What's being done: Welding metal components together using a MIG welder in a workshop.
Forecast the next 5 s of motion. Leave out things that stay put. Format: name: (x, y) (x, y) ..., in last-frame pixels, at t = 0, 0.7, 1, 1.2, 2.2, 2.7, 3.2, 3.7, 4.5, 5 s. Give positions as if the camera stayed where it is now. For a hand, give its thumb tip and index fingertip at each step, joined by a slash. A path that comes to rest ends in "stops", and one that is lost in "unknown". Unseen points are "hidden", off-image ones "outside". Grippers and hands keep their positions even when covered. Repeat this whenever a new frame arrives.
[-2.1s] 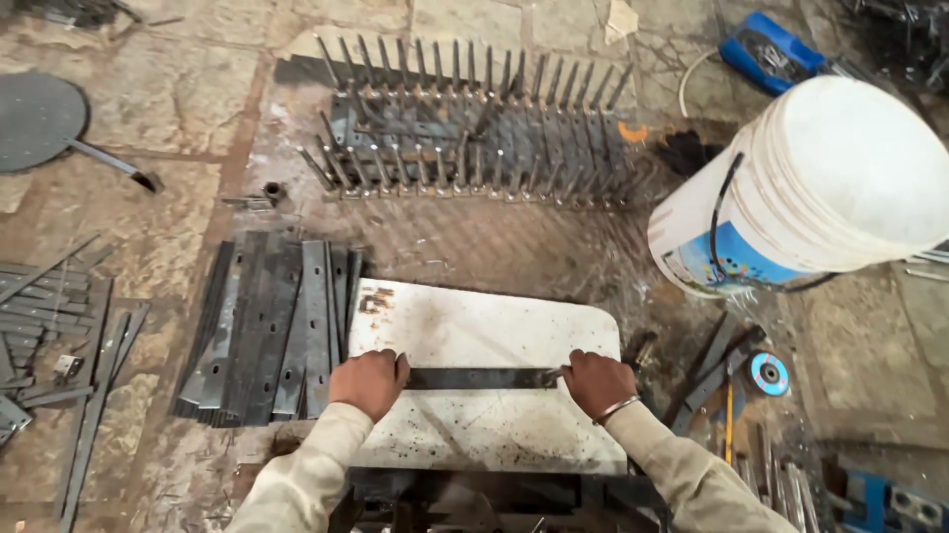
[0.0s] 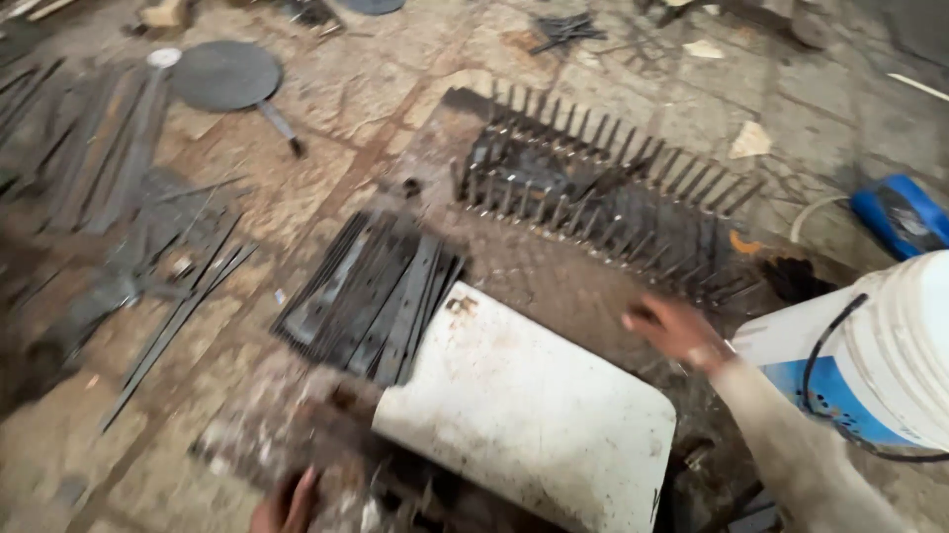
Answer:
flat steel bar with holes: (403, 323) (409, 281) (417, 279) (410, 284) (936, 96) (566, 449) (489, 503) (476, 517) outside outside
right hand: (629, 325)/(645, 300) outside outside outside outside/(688, 494) outside/(716, 521) outside outside outside outside

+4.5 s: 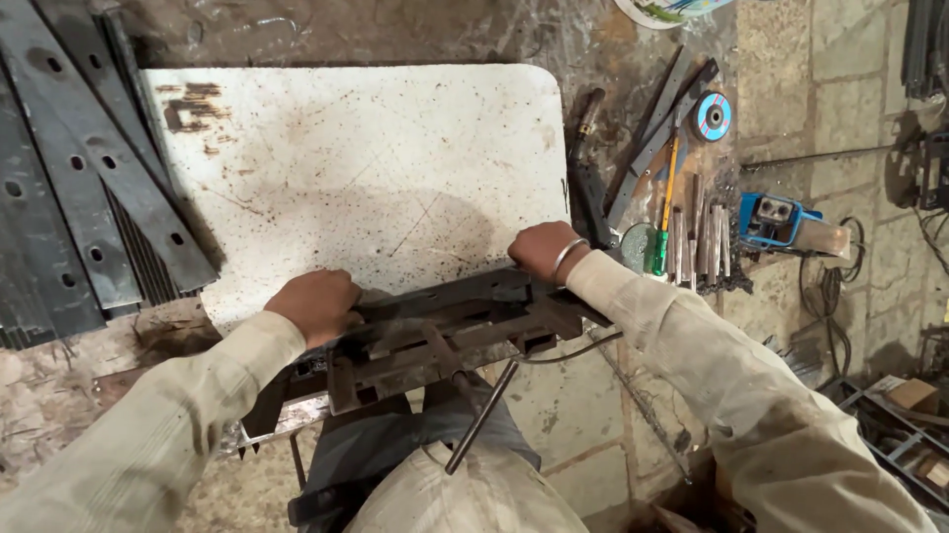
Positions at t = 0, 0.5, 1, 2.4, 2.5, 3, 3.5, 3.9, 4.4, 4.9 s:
flat steel bar with holes: (437, 298) (431, 296) (431, 294) (436, 300) (435, 298) (434, 284) (409, 283) (389, 273) (409, 275) (412, 271)
T-handle screw clamp: (480, 416) (480, 416) (480, 416) (480, 416) (480, 416) (480, 416) (377, 324) (372, 308) (452, 342) (452, 351)
left hand: (360, 320)/(347, 306) (353, 322)/(349, 304) (353, 319)/(351, 300) (362, 301)/(365, 302) (360, 303)/(364, 301) (381, 301)/(384, 289) (369, 291)/(371, 282) (356, 274)/(360, 265) (386, 273)/(385, 268) (387, 267)/(383, 268)
right hand: (524, 263)/(525, 262) (509, 294)/(513, 247) (531, 291)/(511, 243) (530, 267)/(527, 265) (531, 264)/(529, 263) (584, 302)/(580, 302) (413, 363)/(443, 335) (377, 344)/(435, 314) (385, 336)/(444, 321) (374, 322)/(413, 303)

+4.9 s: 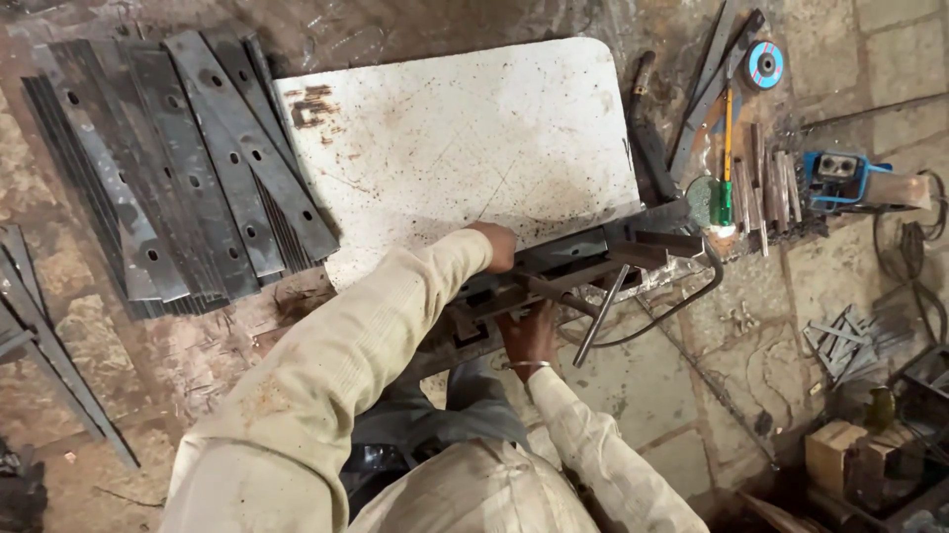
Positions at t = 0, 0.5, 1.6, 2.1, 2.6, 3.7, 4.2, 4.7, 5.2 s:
flat steel bar with holes: (519, 261) (523, 259) (530, 248) (535, 245) (532, 243) (513, 234) (584, 378) stops
T-handle screw clamp: (599, 314) (599, 309) (610, 349) (616, 330) (616, 349) (617, 351) (532, 311) (507, 246) (479, 266)
left hand: (498, 259)/(491, 261) (501, 259)/(498, 256) (506, 249)/(503, 243) (513, 248)/(506, 242) (511, 245)/(508, 237) (488, 234)/(496, 223) (451, 228)/(438, 189) (480, 222)/(451, 159) (448, 247)/(427, 193)
right hand: (497, 308)/(528, 287) (490, 294)/(515, 277) (603, 377)/(659, 285) (599, 318)/(630, 280) (607, 333)/(615, 297) (586, 335)/(613, 322) (595, 406)/(606, 393) (622, 353)/(633, 339) (672, 235)/(683, 224)

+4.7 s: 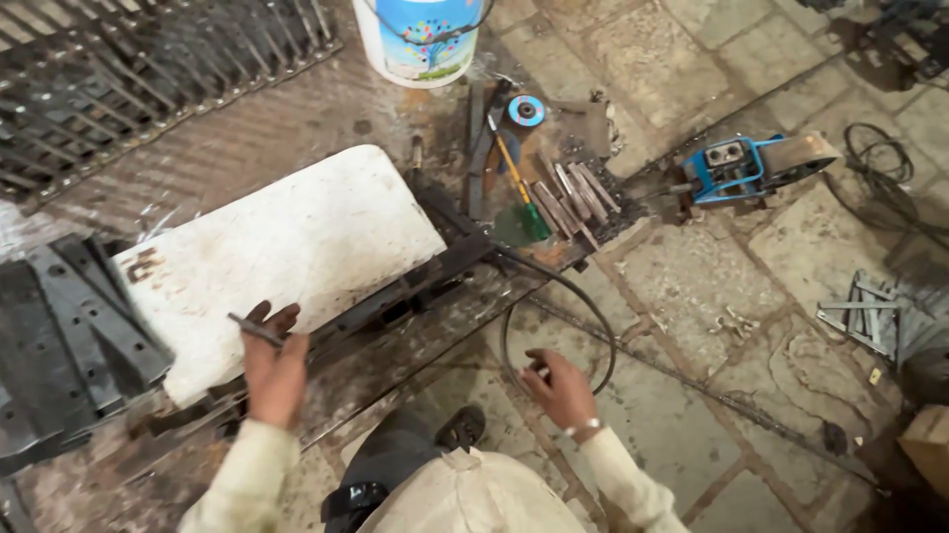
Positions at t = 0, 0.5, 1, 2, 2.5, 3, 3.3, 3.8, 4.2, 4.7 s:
T-handle screw clamp: (264, 333) (251, 371) (224, 400) (303, 424) stops
short steel rod: hidden hidden (546, 249) (473, 338) (411, 352) (422, 339) (430, 341) (429, 354) (426, 351) (420, 354)
metal channel fixture block: hidden hidden hidden hidden hidden hidden (475, 331) (477, 333) (506, 335) (515, 326)
left hand: (298, 334)/(260, 307) (295, 365)/(261, 339) (271, 389)/(239, 380) (470, 340)/(462, 351) (421, 341)/(407, 345) (433, 330)/(419, 334) (439, 329)/(421, 333) (449, 342)/(418, 347) (444, 343)/(412, 350) (434, 347)/(407, 353)
right hand: (523, 367)/(533, 350) (548, 254)/(553, 240) (545, 254)/(549, 254) (518, 334)/(497, 317) (535, 326)/(522, 312) (492, 359)/(476, 343) (488, 359)/(464, 342) (483, 347)/(478, 340) (511, 338)/(503, 336) (525, 317)/(504, 327)

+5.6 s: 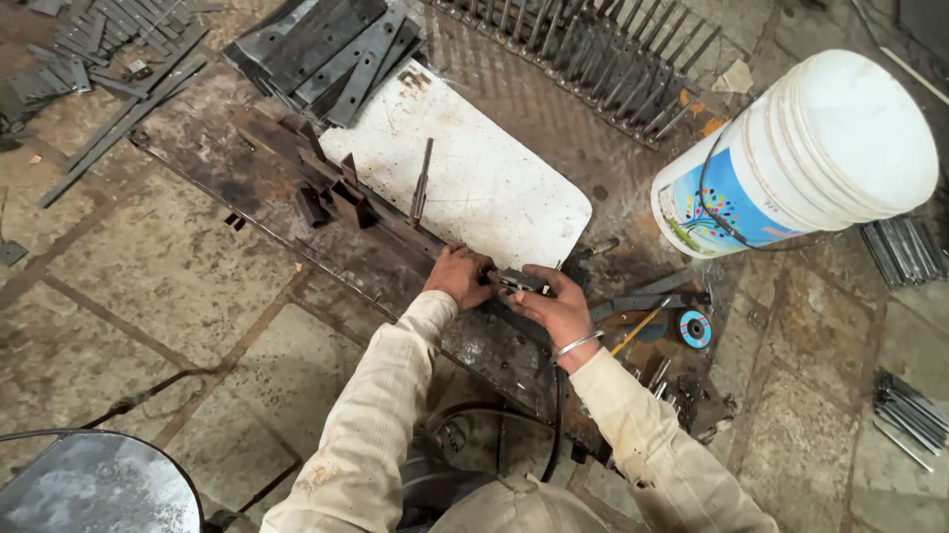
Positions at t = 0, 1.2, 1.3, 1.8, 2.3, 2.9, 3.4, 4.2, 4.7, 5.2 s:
metal channel fixture block: (516, 281) (514, 287) (512, 285) (511, 276) (511, 272) (531, 266) (548, 239) (561, 239) (556, 240) (566, 244)
MIG welding torch: (578, 264) (578, 264) (578, 264) (578, 264) (588, 274) (629, 303) (550, 382) (553, 328) (547, 321) (557, 329)
left hand: (494, 287)/(488, 274) (499, 303)/(489, 256) (494, 300)/(486, 252) (489, 289)/(470, 267) (482, 286)/(493, 242) (504, 282)/(487, 252) (519, 261)/(514, 226) (534, 262)/(528, 225) (531, 264)/(525, 226) (539, 265)/(540, 247)
right hand: (521, 291)/(524, 268) (583, 389)/(607, 369) (585, 419)/(606, 405) (587, 350)/(601, 343) (568, 298)/(605, 287) (619, 330)/(642, 313) (551, 413)/(573, 394) (561, 347)/(548, 363) (557, 340)/(546, 352) (564, 345)/(552, 361)

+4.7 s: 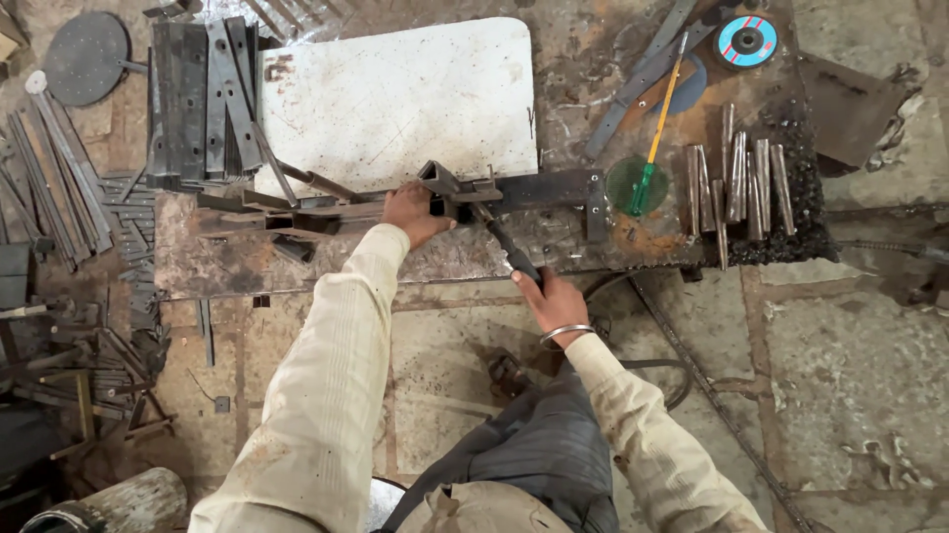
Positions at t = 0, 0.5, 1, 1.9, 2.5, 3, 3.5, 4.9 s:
metal channel fixture block: (454, 187) (455, 186) (445, 190) (482, 193) (436, 238) stops
MIG welding torch: (516, 256) (529, 257) (534, 249) (695, 341) outside outside outside (455, 210)
left hand: (456, 223)/(433, 192) (459, 221)/(452, 202) (457, 227)/(449, 204) (478, 224)/(466, 188) (492, 273)/(457, 239) (514, 374)/(537, 392) (399, 332)/(410, 340) (428, 315)/(433, 334)
right hand: (517, 276)/(537, 284) (526, 276)/(547, 289) (528, 267)/(553, 274) (688, 365)/(688, 354) outside unknown

